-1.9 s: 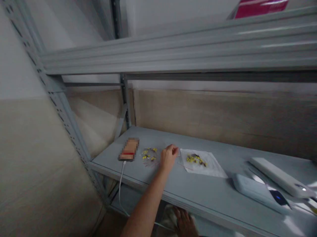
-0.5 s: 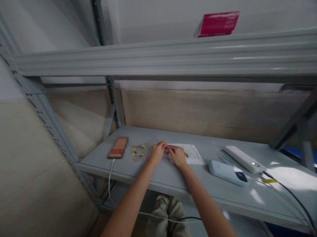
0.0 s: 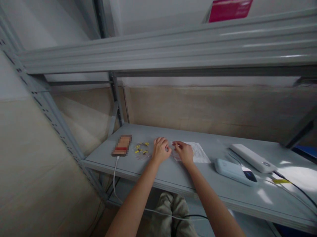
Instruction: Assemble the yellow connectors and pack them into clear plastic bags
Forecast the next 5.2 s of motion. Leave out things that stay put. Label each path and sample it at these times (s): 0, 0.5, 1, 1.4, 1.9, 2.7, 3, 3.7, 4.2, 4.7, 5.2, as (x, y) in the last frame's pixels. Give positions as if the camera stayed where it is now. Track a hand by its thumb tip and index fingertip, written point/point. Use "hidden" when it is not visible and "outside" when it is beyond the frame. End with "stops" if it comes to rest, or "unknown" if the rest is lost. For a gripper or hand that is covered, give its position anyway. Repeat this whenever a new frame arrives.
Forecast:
smartphone with charging cable: (122, 145) (122, 145) (122, 145) (122, 145) (118, 159) (119, 162) (118, 163) (123, 150) stops
left hand: (168, 147)/(169, 147) (174, 149)/(171, 136) (146, 144)/(129, 133) (128, 152)/(113, 143) (117, 171)/(109, 154) (119, 178)/(108, 168) (119, 178)/(108, 169) (125, 159)/(115, 149) (179, 150)/(181, 134) (182, 152)/(180, 136) (181, 154)/(179, 139)
right hand: (175, 142)/(174, 143) (175, 143)/(171, 144) (173, 143)/(172, 145) (174, 143)/(173, 144) (174, 142)/(174, 143) (174, 141)/(174, 142) (173, 141)/(174, 142) (176, 142)/(175, 140) (178, 146)/(175, 142) (192, 144)/(189, 143) (191, 154)/(191, 152)

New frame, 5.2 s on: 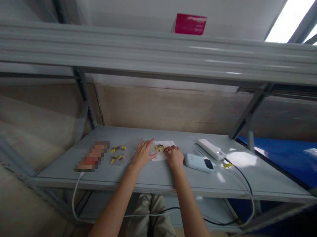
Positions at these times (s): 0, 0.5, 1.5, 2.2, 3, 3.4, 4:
right hand: (166, 152)/(166, 150) (158, 147)/(158, 148) (162, 146)/(161, 147) (169, 150)/(168, 151) (163, 147)/(162, 147) (162, 150)/(162, 150) (154, 149)/(153, 151)

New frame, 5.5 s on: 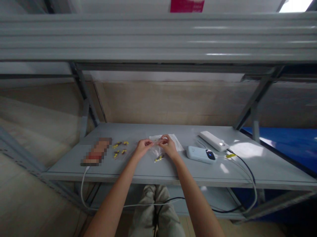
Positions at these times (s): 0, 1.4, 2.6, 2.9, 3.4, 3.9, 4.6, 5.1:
small clear zip bag: (157, 151) (120, 152) (119, 154) (119, 154) (119, 154) hidden hidden hidden
small clear zip bag: hidden hidden (148, 155) (147, 152) (152, 147) (151, 149) stops
left hand: (155, 144)/(154, 145) (139, 147)/(139, 149) (156, 156)/(156, 157) (153, 156)/(152, 159) (153, 141)/(154, 143) (154, 145)/(153, 146) stops
right hand: (159, 143)/(162, 139) (155, 149)/(154, 148) (158, 148)/(157, 147) (157, 144)/(156, 145) (156, 142)/(152, 139) (153, 143)/(152, 143) (154, 143)/(153, 144) (155, 144)/(154, 145)

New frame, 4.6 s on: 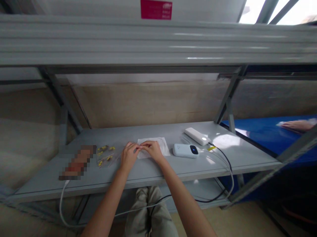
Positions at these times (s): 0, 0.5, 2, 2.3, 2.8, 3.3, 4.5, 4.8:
small clear zip bag: (138, 152) (139, 152) (137, 147) (138, 147) (138, 147) (138, 147) (137, 147) (136, 146)
left hand: (141, 147)/(141, 149) (139, 147)/(139, 150) (140, 148)/(138, 138) (142, 151)/(139, 138) (143, 151)/(138, 138) (142, 152)/(139, 138) (141, 150)/(137, 138) (140, 149)/(135, 137)
right hand: (140, 145)/(139, 146) (141, 146)/(140, 147) (150, 146)/(150, 144) (149, 145)/(149, 145) (148, 145)/(147, 144) (144, 144)/(142, 143) (146, 142)/(145, 143) (144, 148)/(144, 148)

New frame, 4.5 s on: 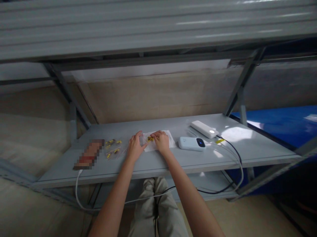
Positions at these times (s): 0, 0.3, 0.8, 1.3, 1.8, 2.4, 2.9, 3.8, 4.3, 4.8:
left hand: (146, 144)/(142, 131) (146, 142)/(140, 131) (148, 146)/(144, 133) (148, 145)/(143, 132) (148, 145)/(143, 132) (147, 145)/(143, 132) (148, 144)/(143, 132) (140, 137)/(140, 138) (140, 137)/(141, 137) (140, 137)/(142, 137)

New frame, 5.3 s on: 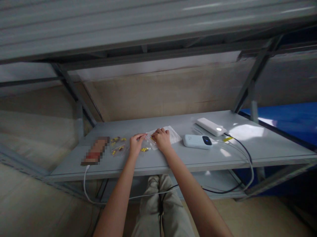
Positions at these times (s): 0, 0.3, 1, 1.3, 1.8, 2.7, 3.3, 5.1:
small clear zip bag: (146, 144) (146, 144) (145, 144) (145, 144) (144, 142) (147, 141) (148, 142) (132, 140)
left hand: (145, 135)/(147, 135) (145, 135)/(147, 135) (144, 135)/(145, 136) (144, 135)/(145, 136) (140, 134)/(141, 134) (141, 134)/(143, 134) (147, 136)/(148, 137) (138, 138)/(140, 137)
right hand: (153, 137)/(153, 136) (154, 136)/(154, 137) (151, 135)/(150, 135) (150, 137)/(149, 135) (151, 137)/(150, 136) (151, 135)/(150, 134) (150, 137)/(150, 138) (159, 141)/(164, 131)

